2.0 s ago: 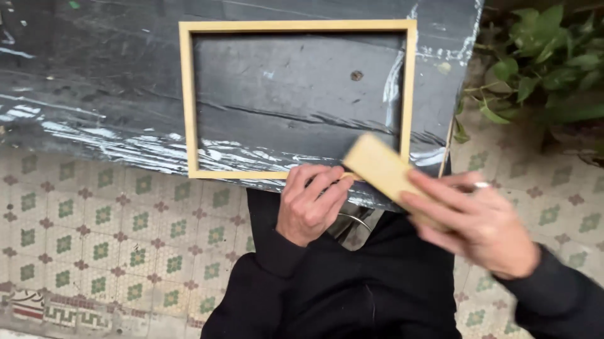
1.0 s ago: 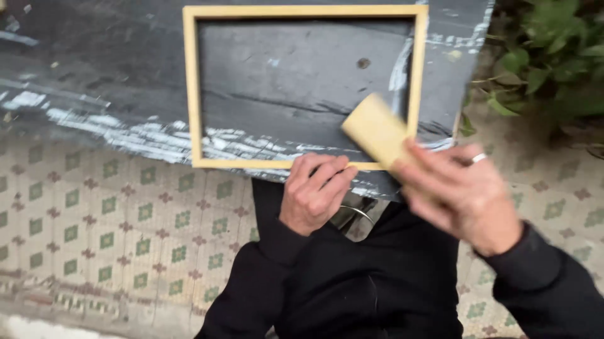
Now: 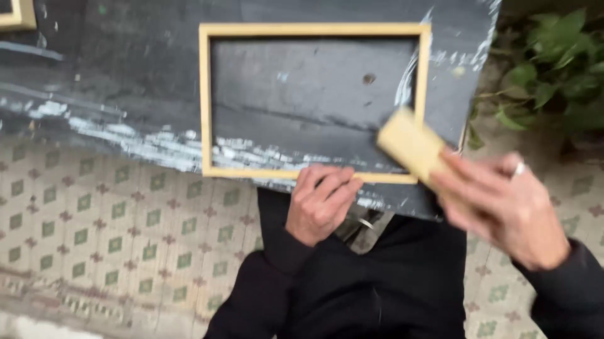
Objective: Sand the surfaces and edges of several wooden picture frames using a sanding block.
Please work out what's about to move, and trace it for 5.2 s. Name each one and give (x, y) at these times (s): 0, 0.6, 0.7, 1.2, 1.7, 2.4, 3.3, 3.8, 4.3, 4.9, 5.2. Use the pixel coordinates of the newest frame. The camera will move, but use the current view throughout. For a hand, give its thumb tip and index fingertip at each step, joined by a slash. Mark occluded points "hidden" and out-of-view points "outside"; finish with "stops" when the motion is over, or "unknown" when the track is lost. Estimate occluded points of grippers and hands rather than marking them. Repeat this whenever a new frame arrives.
light wooden picture frame: (313, 103) (310, 93) (303, 94) (308, 89) (308, 91) (302, 99) (304, 103) (318, 89) (329, 65) (322, 74) (330, 73)
pale yellow sanding block: (430, 165) (418, 148) (402, 177) (404, 162) (423, 146) (412, 184) (516, 206) (535, 190) (425, 158) (413, 162) (412, 153)
left hand: (350, 182)/(354, 173) (351, 183)/(354, 173) (351, 182)/(355, 173) (351, 184)/(356, 174) (349, 182)/(353, 173) (349, 183)/(354, 173) (381, 200)/(383, 178) (422, 97)/(407, 69) (340, 185)/(352, 154) (340, 180)/(348, 167) (345, 183)/(353, 169)
right hand: (452, 203)/(438, 172) (430, 187)/(425, 155) (418, 218)/(404, 185) (424, 207)/(407, 174) (438, 184)/(430, 151) (428, 219)/(417, 192) (503, 238)/(518, 221) (521, 222)/(550, 188) (432, 201)/(432, 165) (421, 200)/(411, 169) (414, 195)/(404, 164)

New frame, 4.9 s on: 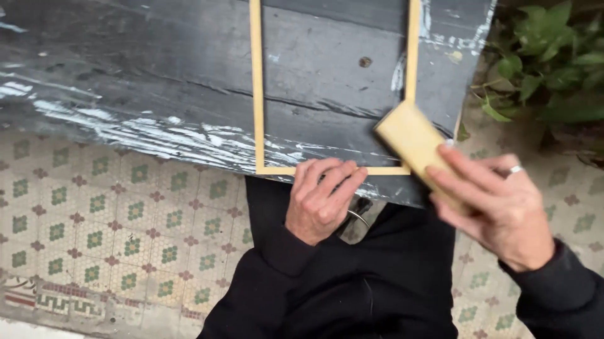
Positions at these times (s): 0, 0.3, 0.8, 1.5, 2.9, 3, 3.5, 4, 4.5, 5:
pale yellow sanding block: (427, 160) (426, 151) (428, 152) (400, 170) (423, 161) (400, 147) (419, 148) (428, 149) (430, 160) (419, 175)
left hand: (349, 178)/(359, 164) (354, 181)/(364, 166) (351, 181)/(358, 169) (350, 182)/(357, 167) (351, 183)/(359, 172) (355, 185)/(360, 174) (355, 188)/(362, 176) (354, 185)/(359, 173) (352, 183)/(360, 171) (350, 183)/(358, 171)
right hand: (433, 200)/(425, 168) (426, 195)/(418, 162) (429, 193)/(420, 161) (426, 203)/(416, 176) (432, 200)/(424, 169) (418, 199)/(408, 170) (426, 200)/(416, 165) (431, 196)/(424, 164) (435, 201)/(425, 169) (439, 212)/(425, 178)

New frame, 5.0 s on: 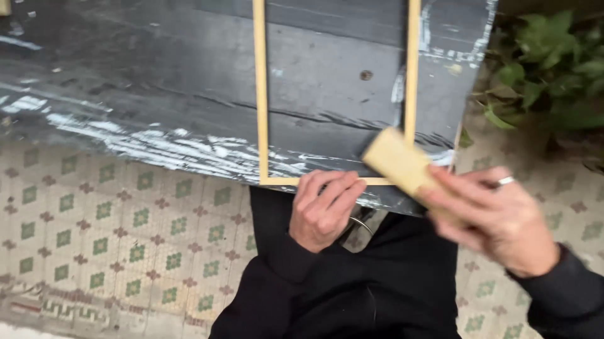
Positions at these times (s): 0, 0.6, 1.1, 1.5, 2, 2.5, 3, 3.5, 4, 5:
light wooden picture frame: (336, 73) (337, 71) (341, 75) (332, 73) (343, 75) (344, 76) (336, 79) (335, 82) (334, 90) (343, 83)
pale yellow sanding block: (419, 179) (423, 157) (426, 181) (402, 153) (424, 158) (434, 172) (408, 192) (391, 190) (530, 229) (431, 178)
left hand: (351, 186)/(359, 175) (352, 188)/(357, 177) (353, 188)/(359, 176) (356, 189)/(359, 179) (357, 190)/(359, 182) (358, 190)/(360, 181) (357, 189)/(358, 182) (358, 194)/(357, 190) (390, 210)/(396, 191) (368, 20)/outside
right hand: (439, 215)/(424, 182) (430, 198)/(420, 168) (442, 215)/(433, 185) (422, 201)/(409, 172) (429, 206)/(416, 171) (443, 213)/(430, 180) (434, 216)/(421, 188) (429, 225)/(415, 195) (552, 261)/(504, 223) (420, 207)/(421, 161)

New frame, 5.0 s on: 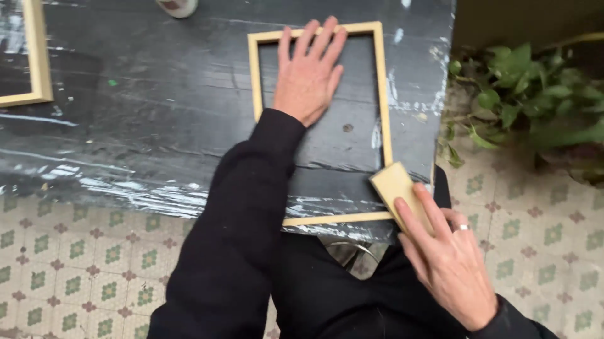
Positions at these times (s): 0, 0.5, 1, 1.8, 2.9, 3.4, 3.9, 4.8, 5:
pale yellow sanding block: (407, 207) (400, 174) (390, 96) (393, 92) (394, 119) (390, 63) (396, 135) (400, 147) (394, 93)
left hand: (339, 71)/(337, 28) (330, 69)/(340, 33) (325, 70)/(343, 28) (325, 66)/(347, 29) (326, 68)/(348, 29) (324, 71)/(347, 29) (322, 66)/(345, 26) stops
right hand: (401, 233)/(395, 194) (397, 189)/(396, 153) (395, 146)/(392, 113) (396, 148)/(393, 113) (388, 148)/(389, 112) (385, 112)/(387, 76) (385, 159)/(388, 121) (393, 154)/(396, 118) (383, 127)/(386, 89)

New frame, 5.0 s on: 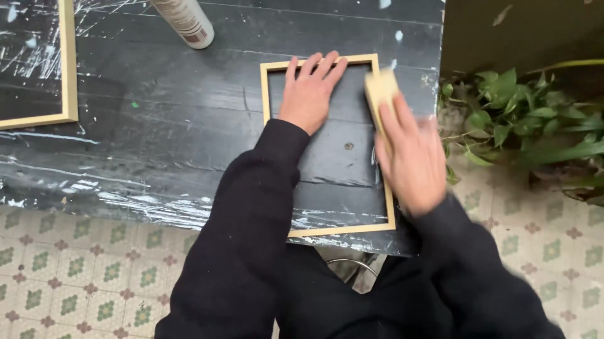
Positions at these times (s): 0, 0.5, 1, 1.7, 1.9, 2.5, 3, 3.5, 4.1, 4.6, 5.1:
pale yellow sanding block: (390, 114) (392, 173) (386, 126) (397, 210) (384, 102) (392, 169) (389, 154) (377, 87) (387, 172) (386, 151) (373, 99)
right hand: (380, 144)/(383, 110) (385, 192)/(384, 158) (380, 158)/(381, 123) (390, 224)/(387, 190) (385, 146)/(385, 114) (382, 185)/(385, 151) (378, 161)/(379, 129) (374, 131)/(375, 100) (378, 185)/(378, 151) (376, 166)/(377, 133) (369, 136)/(371, 104)

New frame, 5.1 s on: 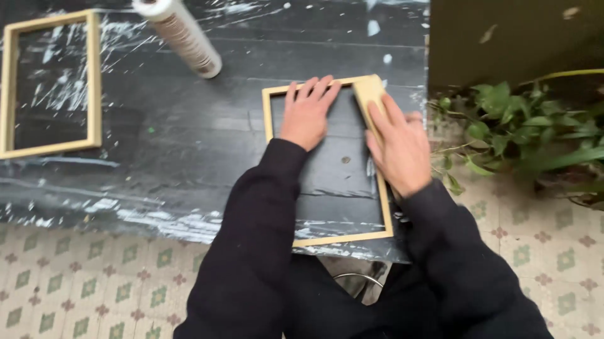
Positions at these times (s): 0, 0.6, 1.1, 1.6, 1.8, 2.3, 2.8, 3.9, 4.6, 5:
light wooden picture frame: (327, 162) (329, 161) (325, 174) (343, 191) (338, 175) (312, 169) stops
pale yellow sanding block: (377, 113) (393, 165) (412, 121) (523, 255) (510, 232) (427, 159) (407, 195) (406, 203) (407, 222) (409, 210)
left hand: (324, 112)/(341, 81) (326, 113)/(346, 82) (320, 125)/(340, 95) (338, 123)/(353, 105) (313, 97)/(319, 87) (276, 166)/(266, 133) (348, 141)/(355, 111) stops
right hand: (375, 147)/(375, 118) (394, 198)/(391, 167) (416, 158)/(421, 127) (511, 267)/(532, 246) (500, 244)/(519, 220) (421, 187)/(424, 152) (402, 213)/(395, 181) (404, 220)/(398, 190) (404, 235)/(398, 205) (402, 227)/(397, 197)

